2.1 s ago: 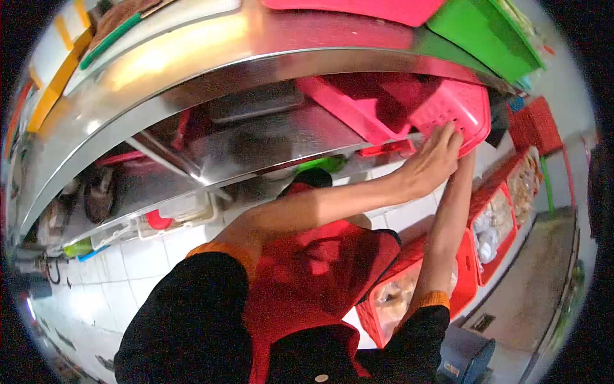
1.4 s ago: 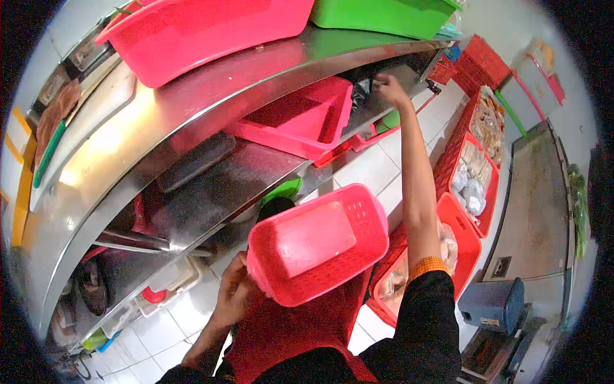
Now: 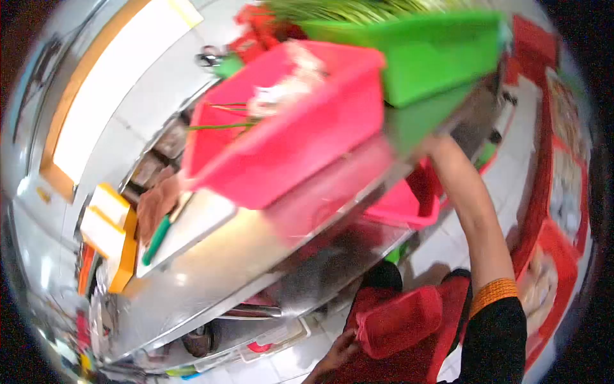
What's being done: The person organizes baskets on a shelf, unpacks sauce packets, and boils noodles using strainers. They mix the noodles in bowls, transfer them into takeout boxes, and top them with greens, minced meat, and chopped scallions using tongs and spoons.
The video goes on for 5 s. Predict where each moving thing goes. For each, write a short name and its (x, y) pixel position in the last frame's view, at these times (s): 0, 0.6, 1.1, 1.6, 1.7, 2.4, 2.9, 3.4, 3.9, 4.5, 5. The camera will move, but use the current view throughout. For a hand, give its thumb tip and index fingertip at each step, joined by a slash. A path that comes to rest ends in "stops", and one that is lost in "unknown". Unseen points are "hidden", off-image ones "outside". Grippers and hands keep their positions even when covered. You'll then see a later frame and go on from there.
pink perforated basket: (399, 323) (386, 312) (386, 318) (373, 312) (371, 309) (333, 285) (430, 263) (391, 265) (359, 233) stops
pink perforated basket: (399, 326) (386, 315) (385, 321) (372, 312) (371, 310) (327, 292) (333, 271) (309, 255) (272, 267) stops
empty pink plastic tub: (408, 200) (408, 200) (408, 200) (408, 200) (408, 200) (408, 200) (408, 200) (408, 200) (408, 200) (440, 182) (503, 193)
left hand: (358, 342)/(360, 327) (353, 319)/(353, 306) (336, 343)/(339, 323) (303, 320)/(312, 306) (299, 322)/(301, 302) (263, 285)/(269, 272) (269, 260)/(267, 248) (269, 231)/(262, 222) (345, 275)/(336, 253) (329, 268)/(321, 258) (439, 326)/(447, 308)
right hand: (392, 115)/(391, 104) (371, 134)/(371, 124) (375, 153)/(374, 138) (419, 289)/(414, 266) (422, 283)/(417, 262) (386, 249)/(389, 245) (500, 224)/(501, 217) (451, 241)/(452, 236) (405, 209)/(411, 204) (455, 215)/(469, 206) (509, 221)/(522, 216)

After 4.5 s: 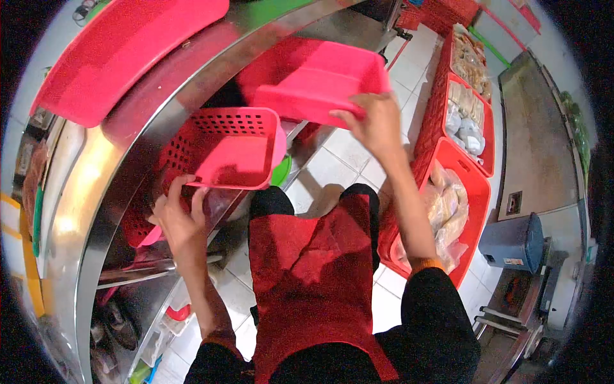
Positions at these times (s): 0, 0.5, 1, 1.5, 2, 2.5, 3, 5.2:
pink perforated basket: (225, 149) (225, 149) (225, 149) (225, 149) (215, 164) (421, 111) (361, 6) (364, 24)
empty pink plastic tub: (315, 82) (392, 93) (341, 97) (312, 78) (304, 69) stops
left hand: (202, 191)/(191, 181) (347, 231)/(349, 208) (330, 186)/(314, 149) (259, 203)/(244, 195) (286, 221)/(281, 217) (298, 139)/(272, 102) (300, 130)/(264, 97) unknown
right hand: (336, 111)/(351, 102) (402, 115)/(417, 112) (366, 99)/(372, 85) (290, 98)/(285, 90) (278, 187)/(266, 182) (455, 143)/(459, 131) (332, 7)/(334, 1) unknown

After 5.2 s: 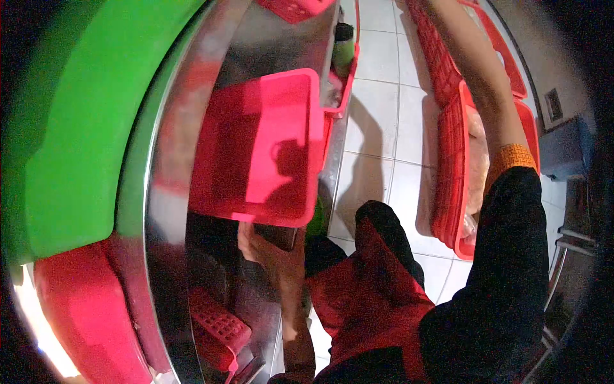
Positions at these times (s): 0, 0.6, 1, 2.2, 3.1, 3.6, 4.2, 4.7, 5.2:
pink perforated basket: (296, 8) (297, 6) (299, 5) (275, 49) stops
pink perforated basket: (219, 329) (219, 329) (219, 329) (219, 329) (228, 241) (235, 225) (235, 225) (254, 219) (263, 133)
empty pink plastic tub: (257, 149) (257, 149) (257, 149) (257, 149) (258, 165) (263, 147) (263, 147) (372, 193) (432, 290)

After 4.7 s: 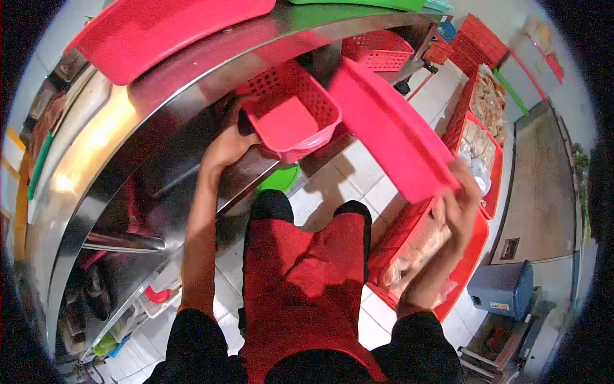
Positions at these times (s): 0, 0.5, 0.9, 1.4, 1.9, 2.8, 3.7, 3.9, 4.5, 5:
pink perforated basket: (378, 51) (378, 51) (378, 51) (378, 51) (390, 60) (378, 69) stops
pink perforated basket: (290, 110) (348, 74) (344, 95) stops
empty pink plastic tub: (393, 130) (407, 207) (295, 125) (248, 128) stops
small white plastic bag: hidden hidden hidden hidden (175, 174) (296, 224) (300, 235) (288, 241) (276, 215) (266, 215)
left hand: (268, 134)/(252, 94) (321, 76)/(304, 76) (179, 95)/(170, 94) (161, 112)/(153, 109) (156, 174)/(148, 171) (291, 254)/(296, 239) (305, 242)/(301, 233) (277, 206)/(265, 208) (266, 221)/(276, 204) (244, 217)/(264, 201)
right hand: (438, 182)/(445, 172) (460, 283)/(462, 278) (327, 183)/(323, 173) (363, 45)/(363, 43) (367, 43)/(365, 36) (293, 258)/(284, 250) (330, 268)/(335, 248) (316, 262)/(319, 238) (300, 230)/(296, 220) (280, 235)/(278, 197)

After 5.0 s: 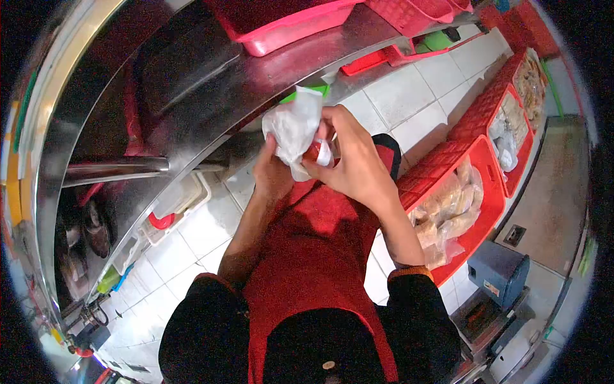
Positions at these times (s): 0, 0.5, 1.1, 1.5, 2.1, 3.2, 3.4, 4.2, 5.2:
small white plastic bag: (296, 132) (285, 141) (293, 148) (277, 146) (277, 141) (280, 148) (281, 149) (296, 161) outside
red and orange sauce packets: (314, 151) (296, 140) (303, 138) (307, 137) (310, 152) (298, 150) (297, 156) (319, 178) (495, 150)
left hand: (267, 132)/(292, 116) (270, 129)/(290, 120) (278, 134)/(293, 125) (256, 130)/(277, 121) (255, 136)/(269, 125) (269, 137)/(298, 140) (269, 140)/(299, 146) (285, 150)/(298, 158) outside
right hand: (311, 158)/(317, 111) (304, 148)/(302, 123) (298, 162)/(292, 136) (298, 145)/(295, 129) (302, 150)/(300, 139) (290, 156)/(290, 135) (289, 162)/(292, 141) (313, 183)/(311, 166) (515, 158)/(508, 129)

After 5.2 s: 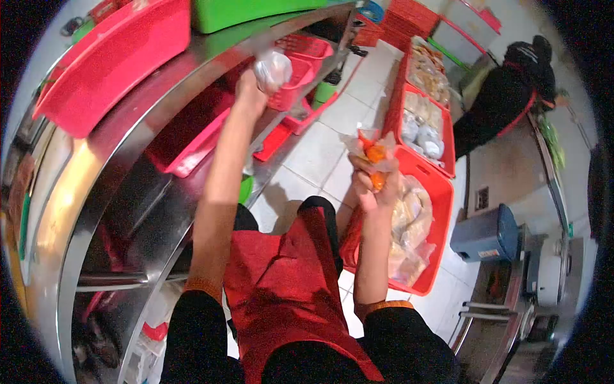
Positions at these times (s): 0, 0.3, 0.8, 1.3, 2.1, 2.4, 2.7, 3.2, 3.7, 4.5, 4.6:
red and orange sauce packets: (372, 158) (360, 163) (277, 172) (90, 322) hidden hidden hidden hidden hidden hidden hidden
left hand: (255, 59)/(270, 52) (271, 59)/(268, 64) (263, 173)/(268, 164) (61, 323)/(100, 301) unknown
right hand: (392, 151)/(373, 136) (372, 153)/(359, 146) (280, 189)/(278, 184) (77, 340)/(79, 331) unknown

